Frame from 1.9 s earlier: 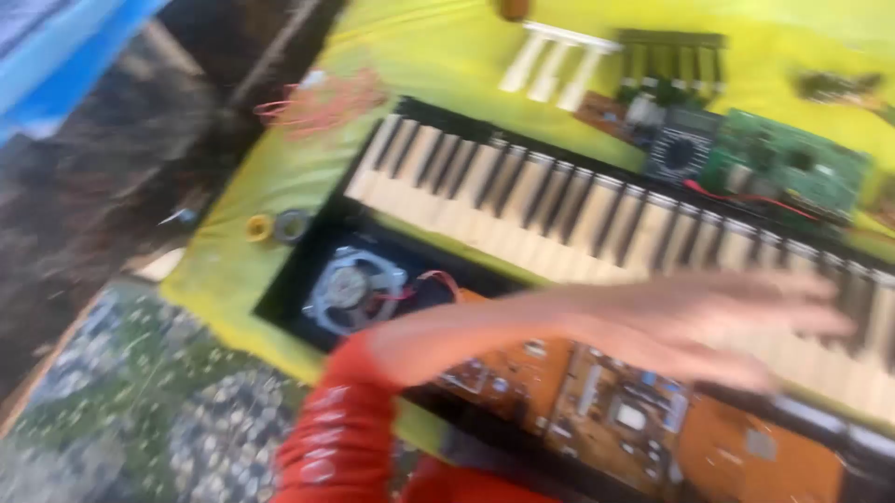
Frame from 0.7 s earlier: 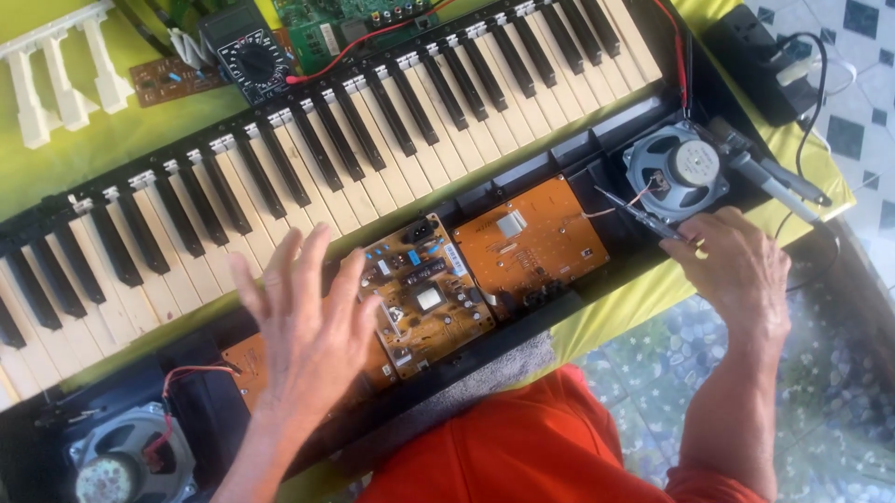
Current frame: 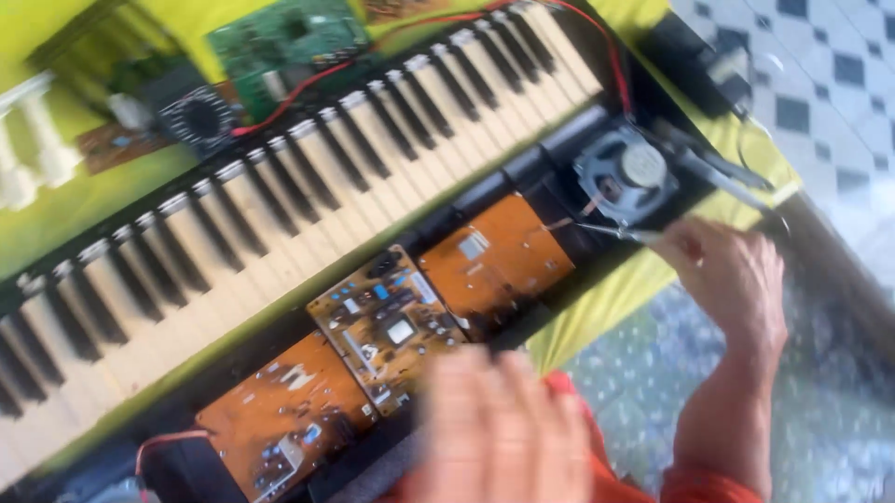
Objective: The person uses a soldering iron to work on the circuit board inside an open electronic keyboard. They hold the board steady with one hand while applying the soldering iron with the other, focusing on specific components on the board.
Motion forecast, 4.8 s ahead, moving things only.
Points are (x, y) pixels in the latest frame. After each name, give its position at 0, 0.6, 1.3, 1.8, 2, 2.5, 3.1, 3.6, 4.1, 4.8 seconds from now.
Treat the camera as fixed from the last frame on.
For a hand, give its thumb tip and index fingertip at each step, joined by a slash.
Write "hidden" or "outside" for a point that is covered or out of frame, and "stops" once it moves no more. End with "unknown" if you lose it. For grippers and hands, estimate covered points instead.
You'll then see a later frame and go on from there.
grey corded soldering iron: (713, 175) (713, 175) (713, 175) (713, 175) (713, 175) (713, 175) (713, 175) (715, 168) (805, 167) (497, 368)
clear-handled screwdriver: (628, 235) (684, 197) (644, 232) (623, 224) stops
left hand: (431, 380)/(443, 344) (294, 383)/(267, 318) (312, 376)/(291, 320) (298, 363)/(277, 317) (298, 363)/(272, 316) (294, 359)/(272, 316) (294, 359)/(270, 318) (291, 357)/(263, 320) (292, 345)/(264, 317) (452, 357)/(458, 343)
right hand: (658, 241)/(672, 251) (712, 195)/(707, 192) (684, 234)/(680, 233) (647, 240)/(642, 231) (638, 238)/(642, 232) (638, 235)/(642, 227) (637, 235)/(641, 221) (720, 181)/(740, 162) (806, 184)/(810, 169) (505, 403)/(486, 360)

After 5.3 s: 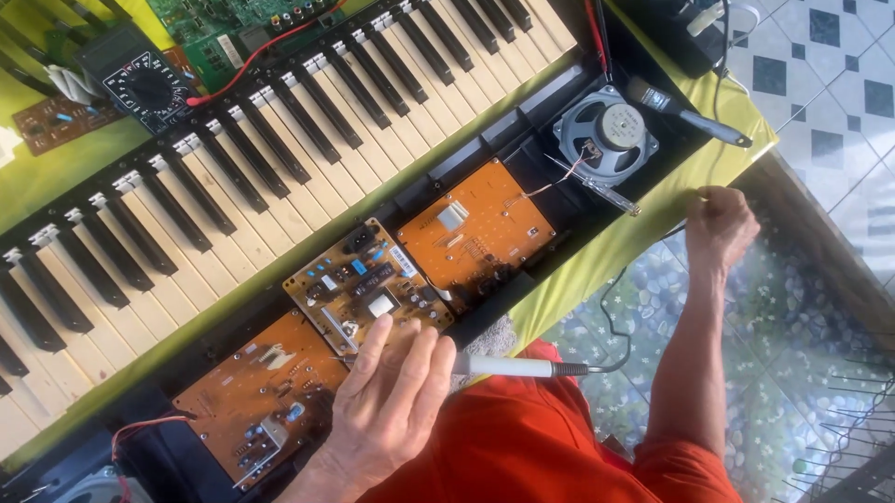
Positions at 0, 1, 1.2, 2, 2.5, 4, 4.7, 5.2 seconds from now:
grey corded soldering iron: (475, 365) (438, 384) (431, 361) (465, 274) (439, 243) (441, 213) (435, 227) (443, 233)
left hand: (454, 357)/(448, 343) (413, 370)/(415, 365) (412, 340)/(414, 336) (320, 301)/(306, 271) (305, 284)/(309, 267) (330, 288)/(314, 265) (272, 271)/(271, 253) (266, 273)/(266, 251)
right hand: (699, 202)/(693, 195) (774, 182)/(747, 189) (690, 421)/(714, 281) (496, 274)/(461, 247) (427, 232)/(412, 214) (393, 213)/(400, 206) (385, 218)/(393, 218) (389, 213)/(402, 220)

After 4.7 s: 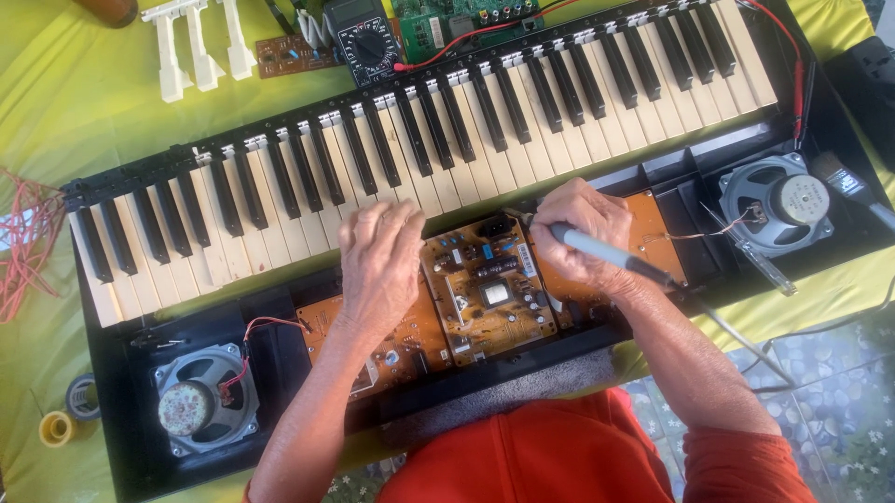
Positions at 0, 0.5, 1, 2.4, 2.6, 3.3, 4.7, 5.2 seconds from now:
grey corded soldering iron: (587, 245) (595, 252) (603, 260) (581, 280) (579, 279) (576, 280) (590, 273) (580, 270)
left hand: (415, 236)/(420, 220) (404, 236)/(415, 217) (405, 238)/(437, 209) (460, 288)/(430, 257) (462, 294)/(432, 258) (467, 312)/(434, 258) (473, 325)/(438, 257) (477, 329)/(438, 261)
right hand: (535, 222)/(541, 224) (544, 218)/(549, 228) (555, 226)/(556, 231) (530, 258)/(536, 272) (529, 257)/(536, 270) (524, 259)/(531, 272) (543, 241)/(567, 268) (538, 238)/(566, 267)

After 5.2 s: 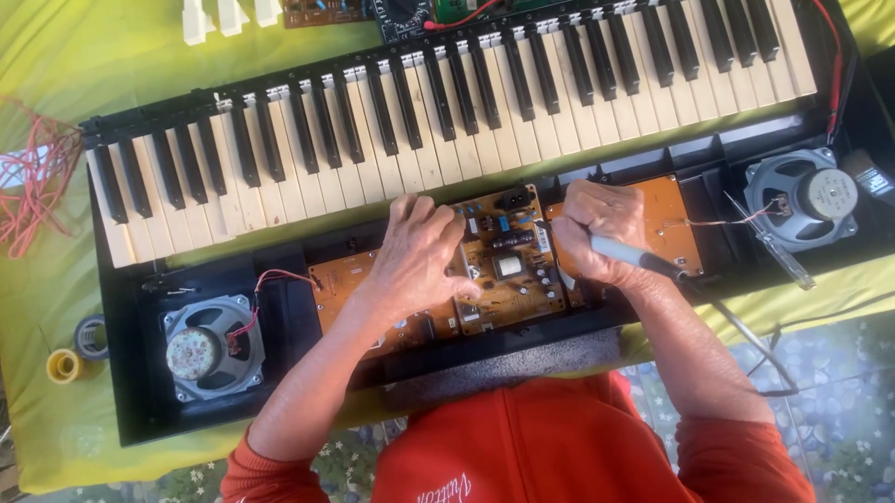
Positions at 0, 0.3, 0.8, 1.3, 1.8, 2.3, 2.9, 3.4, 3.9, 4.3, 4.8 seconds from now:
grey corded soldering iron: (601, 245) (602, 249) (614, 242) (618, 241) (635, 214) (613, 144) (594, 126) (568, 157) (557, 146) (542, 154) (551, 146)
left hand: (489, 299)/(454, 229) (489, 297)/(454, 231) (466, 247)/(441, 231) (426, 250)/(427, 240) (448, 265)/(430, 239) (470, 240)/(459, 217) (458, 238)/(456, 226) (471, 250)/(460, 224) (480, 298)/(445, 211) (483, 290)/(445, 208) (480, 273)/(450, 209)
right hand: (562, 209)/(587, 240) (562, 213)/(583, 242) (567, 201)/(588, 234) (577, 198)/(586, 234) (574, 209)/(565, 157) (625, 145)/(587, 133) (539, 140)/(529, 104) (513, 180)/(504, 179) (503, 169)/(500, 171) (492, 177)/(487, 178) (502, 172)/(495, 174)

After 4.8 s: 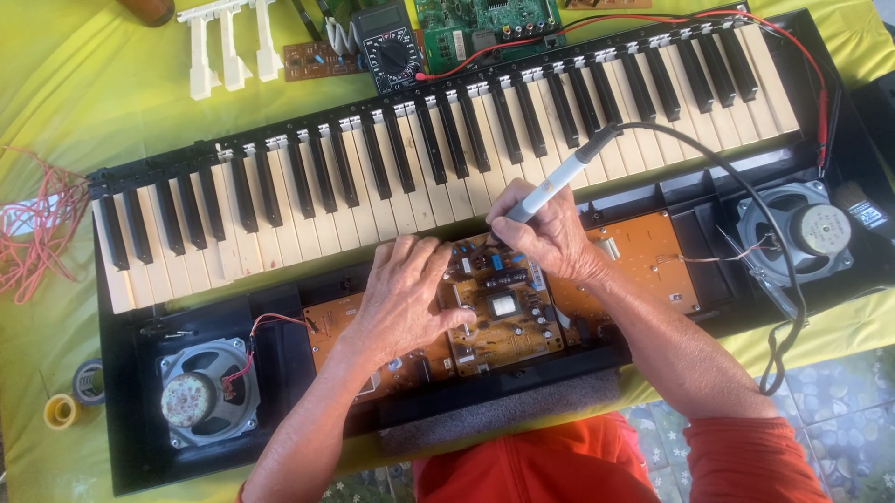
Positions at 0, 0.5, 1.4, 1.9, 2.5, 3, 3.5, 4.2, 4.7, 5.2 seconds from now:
grey corded soldering iron: (543, 193) (523, 205) (538, 186) (544, 188) (539, 187) (540, 186) (552, 176) (559, 175) (546, 181) (568, 170)
left hand: (477, 316)/(447, 251) (479, 344)/(451, 248) (477, 341)/(455, 250) (477, 344)/(455, 249) stops
right hand: (495, 219)/(489, 219) (481, 236)/(482, 239) (503, 215)/(512, 220) (504, 216)/(513, 220) (505, 218)/(516, 223) (505, 213)/(512, 223) (509, 211)/(515, 219) (511, 208)/(519, 215) (503, 214)/(511, 220) (517, 202)/(519, 207)

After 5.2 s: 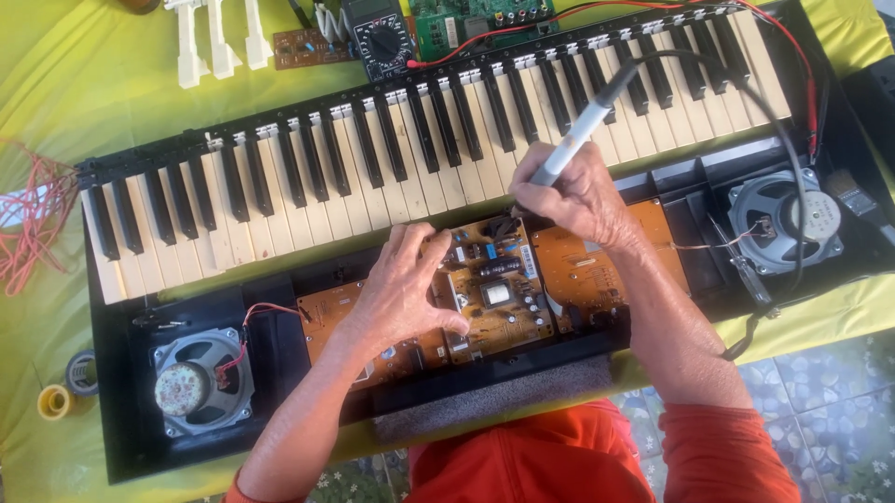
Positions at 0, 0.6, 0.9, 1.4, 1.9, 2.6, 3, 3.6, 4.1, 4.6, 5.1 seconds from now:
grey corded soldering iron: (562, 156) (542, 166) (573, 157) (602, 265) (581, 326) (622, 321) (623, 323) (619, 324) (633, 326) (636, 327) (651, 337)
right hand: (512, 189)/(513, 194) (491, 202)/(493, 205) (515, 192)/(513, 193) (547, 280)/(547, 264) (519, 315)/(538, 305) (562, 295)/(575, 291) (560, 295)/(575, 297) (561, 296)/(572, 294) (573, 297)/(580, 293) (575, 298)/(579, 302) (588, 303)/(598, 301)

